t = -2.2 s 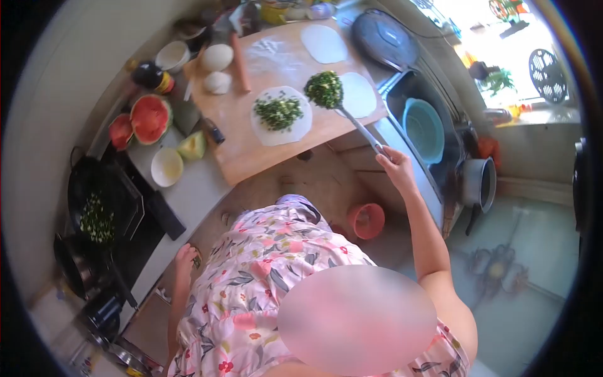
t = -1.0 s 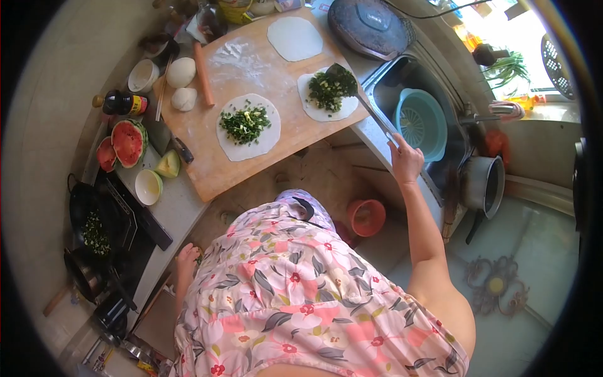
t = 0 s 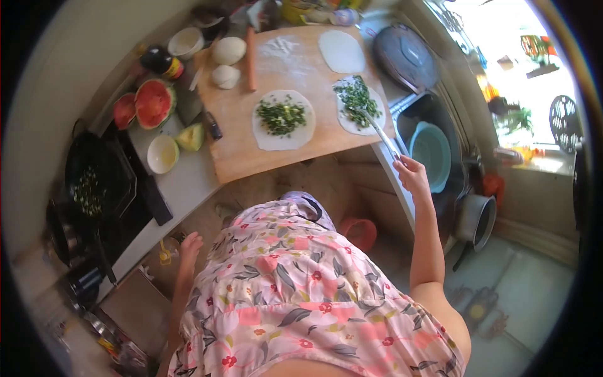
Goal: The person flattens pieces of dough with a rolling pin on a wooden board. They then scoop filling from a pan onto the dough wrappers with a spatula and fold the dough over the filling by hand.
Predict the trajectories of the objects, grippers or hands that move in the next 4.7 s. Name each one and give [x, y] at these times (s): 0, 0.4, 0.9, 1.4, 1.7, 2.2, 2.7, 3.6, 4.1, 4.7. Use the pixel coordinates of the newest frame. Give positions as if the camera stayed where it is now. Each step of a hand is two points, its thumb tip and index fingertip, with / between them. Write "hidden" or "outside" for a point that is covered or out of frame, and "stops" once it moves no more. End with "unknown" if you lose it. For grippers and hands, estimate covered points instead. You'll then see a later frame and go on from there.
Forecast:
metal spatula: [374, 124] [119, 126] [80, 158] [89, 174] [81, 196] [85, 197] [89, 178] [375, 66] [379, 56] [372, 63]
left hand: [198, 238]/[196, 233] [188, 262]/[188, 259] [203, 288]/[206, 286] [183, 277]/[186, 274] [179, 280]/[181, 277] [174, 276]/[176, 273] [174, 270]/[176, 267] [204, 233]/[205, 232] stops
right hand: [394, 161]/[394, 157] [173, 127]/[175, 111] [85, 141]/[89, 132] [91, 146]/[94, 140] [96, 179]/[101, 169] [108, 184]/[112, 173] [124, 170]/[132, 160] [391, 100]/[395, 96] [397, 92]/[401, 87] [388, 96]/[387, 97]

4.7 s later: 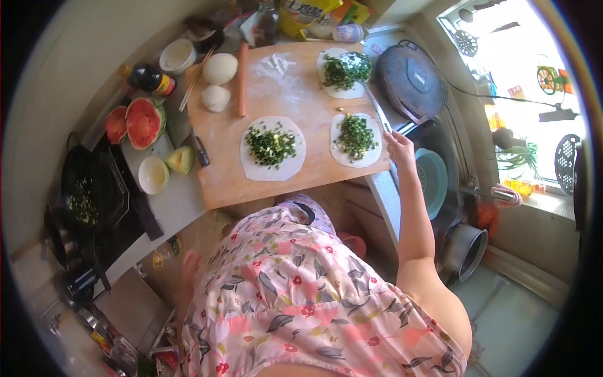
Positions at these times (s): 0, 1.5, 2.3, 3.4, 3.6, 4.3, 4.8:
metal spatula: [370, 95] [90, 239] hidden hidden hidden hidden hidden
left hand: [194, 254]/[195, 249] [173, 253]/[176, 248] [342, 119]/[347, 105] [349, 142]/[366, 134] [358, 141]/[366, 135] [344, 114]/[348, 115] [356, 108]/[360, 106]
right hand: [384, 132]/[384, 131] [155, 228]/[139, 204] [383, 131]/[387, 112] [370, 152]/[368, 136] [376, 149]/[376, 141] [373, 140]/[372, 136] [374, 130]/[375, 123]

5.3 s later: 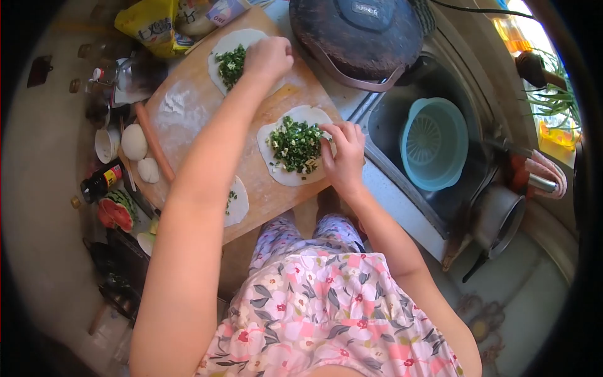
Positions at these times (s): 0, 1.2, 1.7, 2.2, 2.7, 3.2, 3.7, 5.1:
large round dough wrapper: [235, 200] [235, 200] [235, 200] [235, 200] [235, 200] [209, 201] [198, 208] [201, 188]
round dough wrapper: [235, 61] [244, 69] [243, 70] [246, 68] [235, 92] stops
left hand: [289, 57]/[285, 55] [231, 106]/[226, 90] [233, 111]/[221, 101] [239, 93]/[241, 105] [182, 185]/[179, 180] [211, 215]/[202, 209] [202, 211]/[207, 217] [206, 162]/[202, 154]
right hand: [327, 143]/[323, 129] [273, 104]/[277, 75] [275, 100]/[278, 73] [273, 78]/[286, 68] [246, 189]/[242, 179] [250, 221]/[245, 215] [229, 223]/[225, 217] [222, 168]/[224, 164]

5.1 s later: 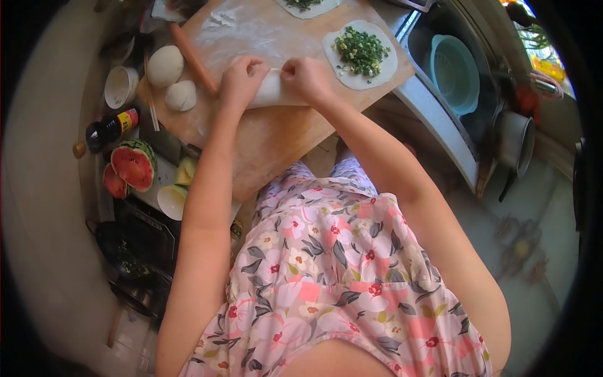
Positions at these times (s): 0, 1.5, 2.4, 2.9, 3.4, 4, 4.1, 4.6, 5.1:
large round dough wrapper: [267, 90] [276, 94] [282, 98] [285, 100] [286, 102] [287, 103] [284, 105] [286, 107] [285, 96]
left hand: [266, 68]/[258, 63] [282, 73]/[280, 73] [289, 81]/[289, 80] [294, 85]/[292, 85] [297, 89]/[295, 88] [300, 92]/[297, 91] [300, 96]/[299, 93] [300, 111]/[300, 101] [292, 102]/[295, 71]
right hand: [285, 73]/[284, 72] [290, 83]/[292, 84] [295, 89]/[297, 91] [298, 94]/[300, 95] [301, 99]/[305, 101] [301, 105]/[306, 106] [301, 106]/[306, 107] [306, 112]/[307, 112] [321, 98]/[318, 91]

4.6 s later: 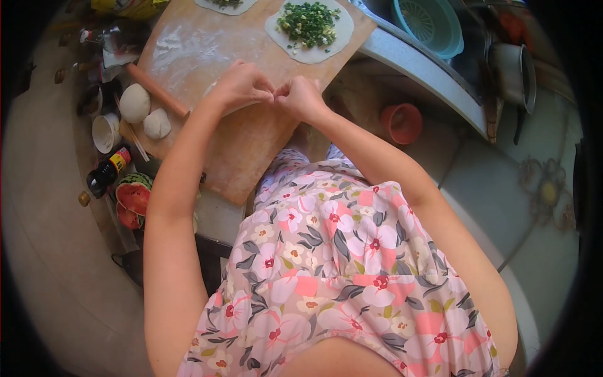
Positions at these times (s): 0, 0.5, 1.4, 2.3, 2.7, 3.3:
large round dough wrapper: [253, 102] [245, 92] [249, 101] [248, 115] [249, 119] [251, 122]
left hand: [269, 101]/[267, 91] [255, 96]/[247, 65] [238, 115]/[214, 116] [239, 127]/[233, 121] [244, 133]/[231, 119] [246, 128]/[232, 116]
right hand: [276, 100]/[277, 99] [284, 82]/[281, 75] [246, 82]/[249, 74] [233, 106]/[235, 105] [241, 115]/[234, 111] [238, 121]/[233, 118]

